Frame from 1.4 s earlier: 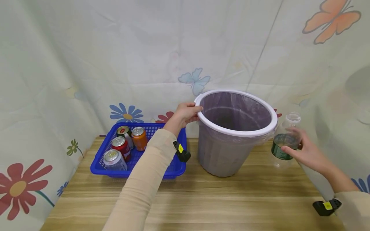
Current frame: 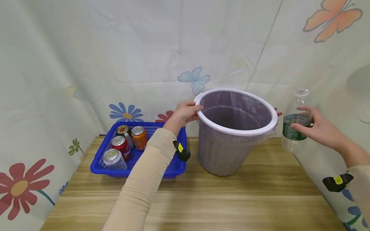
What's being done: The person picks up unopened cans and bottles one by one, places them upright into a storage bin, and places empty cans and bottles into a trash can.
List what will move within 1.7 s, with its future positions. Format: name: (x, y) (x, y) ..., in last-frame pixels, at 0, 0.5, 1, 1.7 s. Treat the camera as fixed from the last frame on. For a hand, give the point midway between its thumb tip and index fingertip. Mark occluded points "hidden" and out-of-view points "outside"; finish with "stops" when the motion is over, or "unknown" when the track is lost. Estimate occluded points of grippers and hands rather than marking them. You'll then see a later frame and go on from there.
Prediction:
clear plastic bottle with green label: (296, 121) (299, 114) (301, 106) (299, 94)
right hand: (295, 116) (296, 109) (297, 100) (295, 89)

